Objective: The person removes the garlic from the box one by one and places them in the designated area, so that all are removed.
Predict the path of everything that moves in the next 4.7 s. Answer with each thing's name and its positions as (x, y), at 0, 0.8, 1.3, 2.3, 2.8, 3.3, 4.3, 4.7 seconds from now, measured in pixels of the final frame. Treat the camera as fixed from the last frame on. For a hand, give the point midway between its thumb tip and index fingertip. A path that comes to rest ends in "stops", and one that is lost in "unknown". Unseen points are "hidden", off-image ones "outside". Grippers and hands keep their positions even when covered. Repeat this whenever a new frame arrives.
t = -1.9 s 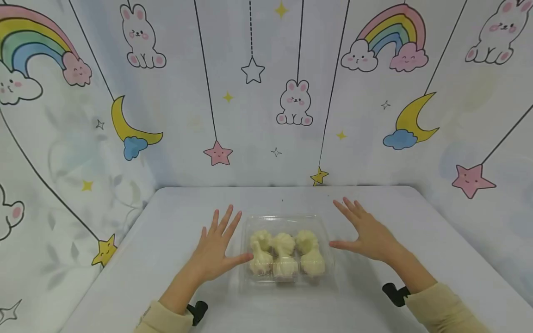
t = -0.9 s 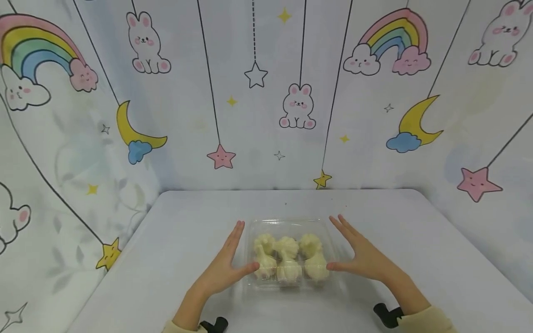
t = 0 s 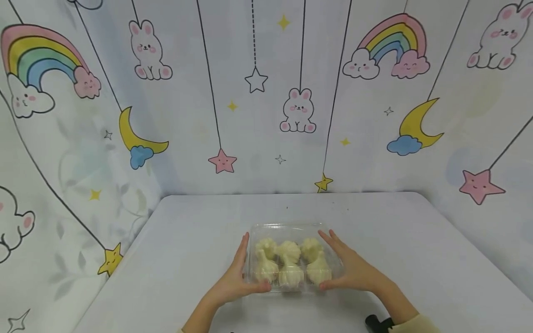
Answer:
clear plastic clamshell box: (291, 259) (291, 259) (290, 258) (291, 255) (291, 255) (290, 254) (289, 240) (289, 236)
right hand: (322, 259) (321, 260) (321, 256) (322, 251) (322, 246) (325, 238) (331, 205) (331, 204)

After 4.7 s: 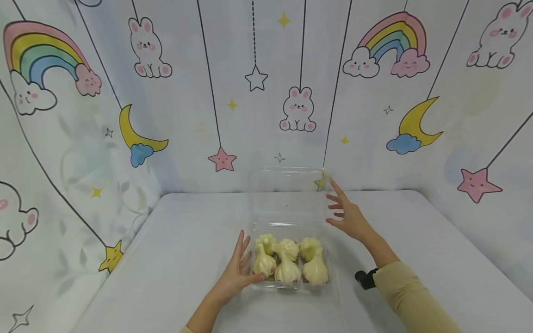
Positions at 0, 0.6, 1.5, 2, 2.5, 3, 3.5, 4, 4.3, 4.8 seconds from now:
right hand: (331, 202) (324, 203) (319, 210) (319, 212) (323, 212) (319, 217) (307, 230) (290, 236) (282, 238) (268, 249)

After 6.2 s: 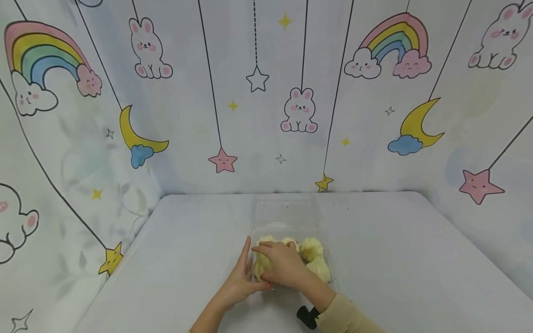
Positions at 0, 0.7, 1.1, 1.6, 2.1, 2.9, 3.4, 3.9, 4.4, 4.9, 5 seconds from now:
white garlic bulb: (264, 266) (263, 266) (263, 263) (265, 257) (271, 252) (290, 248) (303, 244) (315, 240) (326, 237) (337, 236) (339, 237)
right hand: (258, 264) (259, 267) (258, 261) (259, 255) (266, 249) (284, 242) (298, 238) (312, 233) (324, 230) (335, 231) (337, 231)

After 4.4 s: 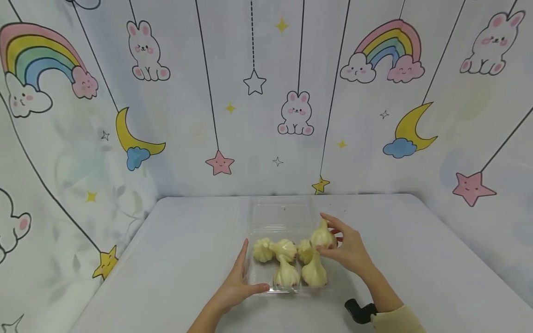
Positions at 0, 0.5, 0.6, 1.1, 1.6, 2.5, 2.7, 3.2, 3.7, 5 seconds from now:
white garlic bulb: (323, 239) (334, 238) (335, 238) (341, 238) (343, 242) stops
right hand: (321, 232) (332, 233) (334, 233) (341, 232) (343, 237) (345, 239) (345, 238) (344, 232) (333, 230) (286, 235)

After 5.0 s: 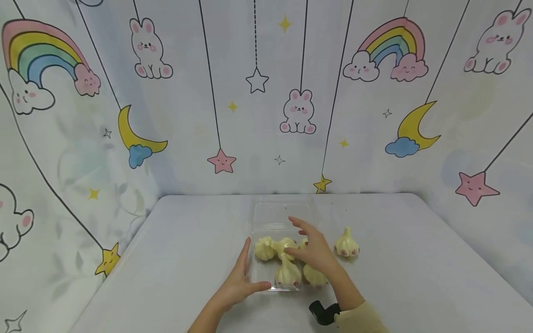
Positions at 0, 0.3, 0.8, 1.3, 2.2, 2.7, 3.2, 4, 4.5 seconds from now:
white garlic bulb: (266, 248) (266, 248) (266, 248) (266, 248) (263, 248) (262, 249) (264, 245) (265, 239) (268, 237)
right hand: (288, 234) (279, 234) (268, 236) (258, 239) (263, 249) (263, 251) (264, 247) (262, 239) (266, 237)

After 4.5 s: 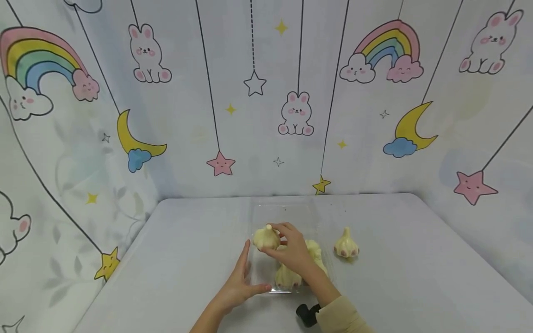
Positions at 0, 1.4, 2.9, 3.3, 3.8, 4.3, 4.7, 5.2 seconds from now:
white garlic bulb: (267, 239) (299, 233) (355, 224) (366, 227) (374, 236) (369, 242) stops
right hand: (265, 239) (300, 232) (357, 222) (368, 224) (378, 233) (372, 239) (371, 238) (368, 238)

